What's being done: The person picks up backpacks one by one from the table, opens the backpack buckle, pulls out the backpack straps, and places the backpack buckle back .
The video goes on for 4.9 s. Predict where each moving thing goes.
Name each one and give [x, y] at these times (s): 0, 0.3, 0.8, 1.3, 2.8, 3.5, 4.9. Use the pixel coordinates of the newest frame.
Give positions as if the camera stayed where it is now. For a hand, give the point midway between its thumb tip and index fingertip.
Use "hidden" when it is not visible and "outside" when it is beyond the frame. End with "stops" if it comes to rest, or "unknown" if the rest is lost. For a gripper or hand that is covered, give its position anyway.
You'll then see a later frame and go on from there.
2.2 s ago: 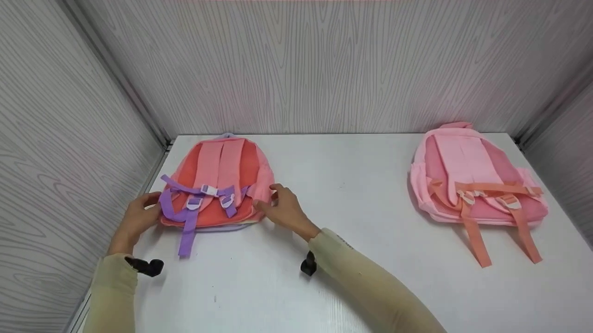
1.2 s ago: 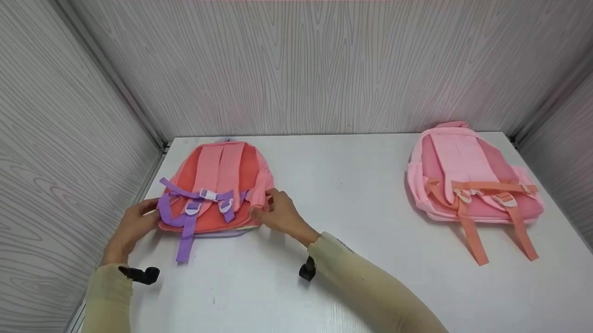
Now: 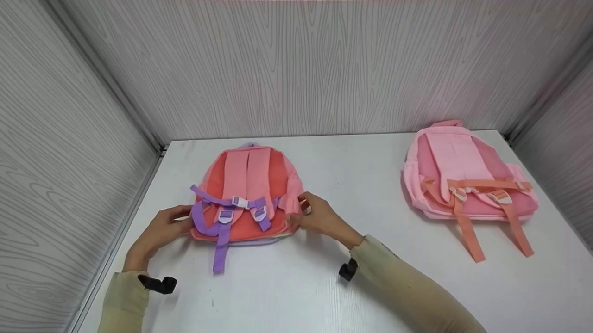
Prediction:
coral backpack with purple straps: [247, 194] [256, 195] [268, 197] [282, 198] [323, 198] [336, 200] [335, 197]
left hand: [194, 208] [204, 210] [217, 213] [232, 215] [271, 213] [284, 215] [327, 197]
right hand: [286, 206] [296, 208] [311, 211] [326, 212] [370, 215] [382, 216] [338, 199]

